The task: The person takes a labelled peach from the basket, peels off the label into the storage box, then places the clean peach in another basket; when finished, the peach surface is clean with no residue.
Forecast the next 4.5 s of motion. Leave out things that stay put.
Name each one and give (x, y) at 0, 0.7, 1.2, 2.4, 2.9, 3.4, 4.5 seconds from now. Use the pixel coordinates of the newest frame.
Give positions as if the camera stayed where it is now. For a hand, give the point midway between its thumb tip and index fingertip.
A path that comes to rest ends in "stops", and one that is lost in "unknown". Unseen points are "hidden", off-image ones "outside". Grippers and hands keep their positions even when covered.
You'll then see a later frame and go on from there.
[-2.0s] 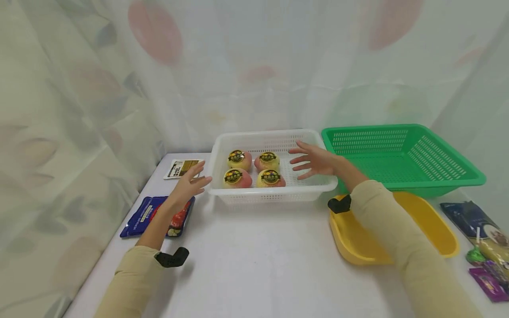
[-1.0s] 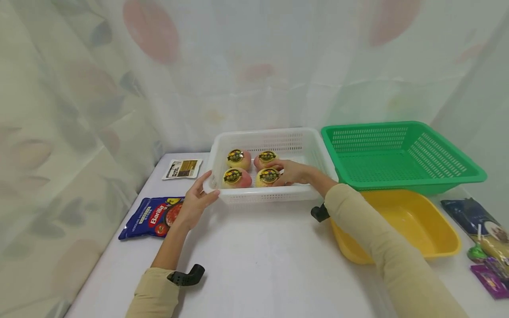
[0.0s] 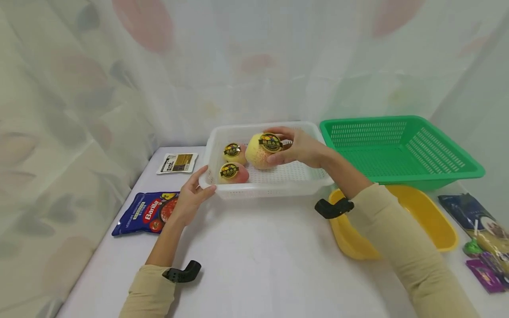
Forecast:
yellow-pink peach: (263, 151) (273, 221) (277, 229) stops
round black and gold fruit label: (270, 142) (276, 214) (278, 224) (279, 224) (278, 222) (279, 224) (342, 197)
left hand: (204, 176) (204, 176) (200, 173) (267, 221) stops
right hand: (261, 147) (266, 217) (269, 227) (269, 226) (287, 206) (280, 217) (345, 198)

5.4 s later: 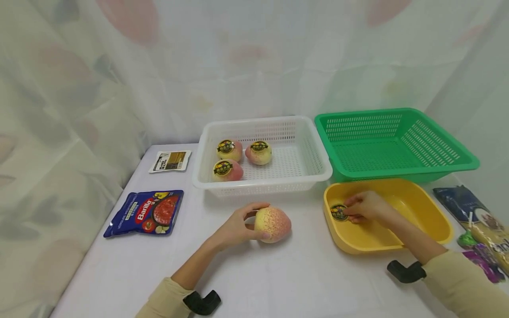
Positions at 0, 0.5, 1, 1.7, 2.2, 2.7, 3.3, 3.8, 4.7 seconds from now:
yellow-pink peach: (273, 224) (273, 225) (273, 224) (272, 223) (272, 223) (272, 225) (272, 225) (272, 225) (328, 148)
left hand: (264, 221) (264, 221) (264, 221) (264, 221) (261, 217) (206, 170) (193, 172) stops
right hand: (339, 212) (339, 201) (303, 205) (265, 220) (265, 221) (265, 221) (265, 222) (265, 223) (326, 145)

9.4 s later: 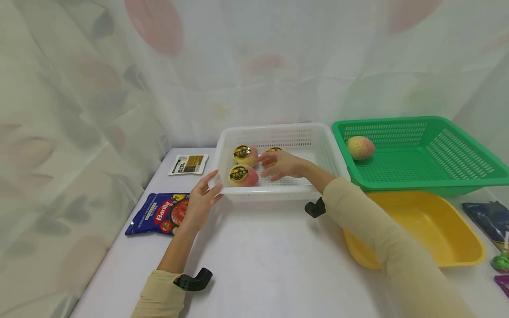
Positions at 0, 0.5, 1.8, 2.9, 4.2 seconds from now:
yellow-pink peach: (243, 177) (243, 176) (243, 162) (282, 244) (284, 246)
round black and gold fruit label: (239, 173) (238, 173) (241, 157) (282, 242) (282, 245)
left hand: (212, 177) (212, 178) (212, 178) (211, 176) (269, 230)
right hand: (254, 169) (239, 172) (237, 161) (275, 241) (276, 245)

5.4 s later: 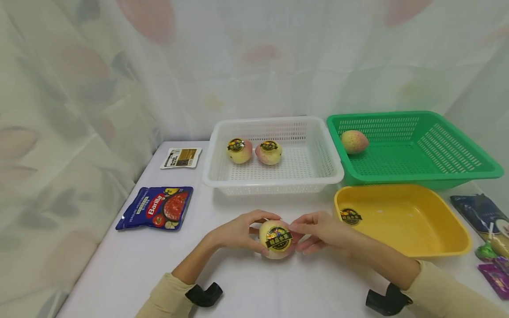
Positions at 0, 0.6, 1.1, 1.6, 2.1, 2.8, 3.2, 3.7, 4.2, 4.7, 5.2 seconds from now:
round black and gold fruit label: (278, 238) (279, 239) (327, 206) (362, 231) (360, 237) stops
right hand: (284, 229) (280, 235) (332, 206) (362, 231) (360, 239) (365, 221) (333, 209) (276, 226) (271, 230) stops

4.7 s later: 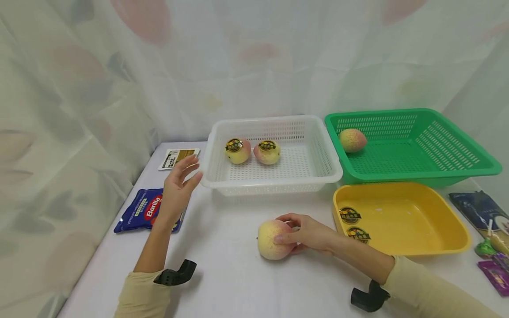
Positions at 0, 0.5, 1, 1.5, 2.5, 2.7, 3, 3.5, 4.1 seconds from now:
yellow-pink peach: (277, 239) (276, 240) (279, 235) (338, 165) (362, 161) stops
left hand: (193, 166) (203, 171) stops
right hand: (270, 231) (270, 232) (274, 225) (338, 158) (361, 155) (358, 156) (358, 156) (362, 155) (383, 123)

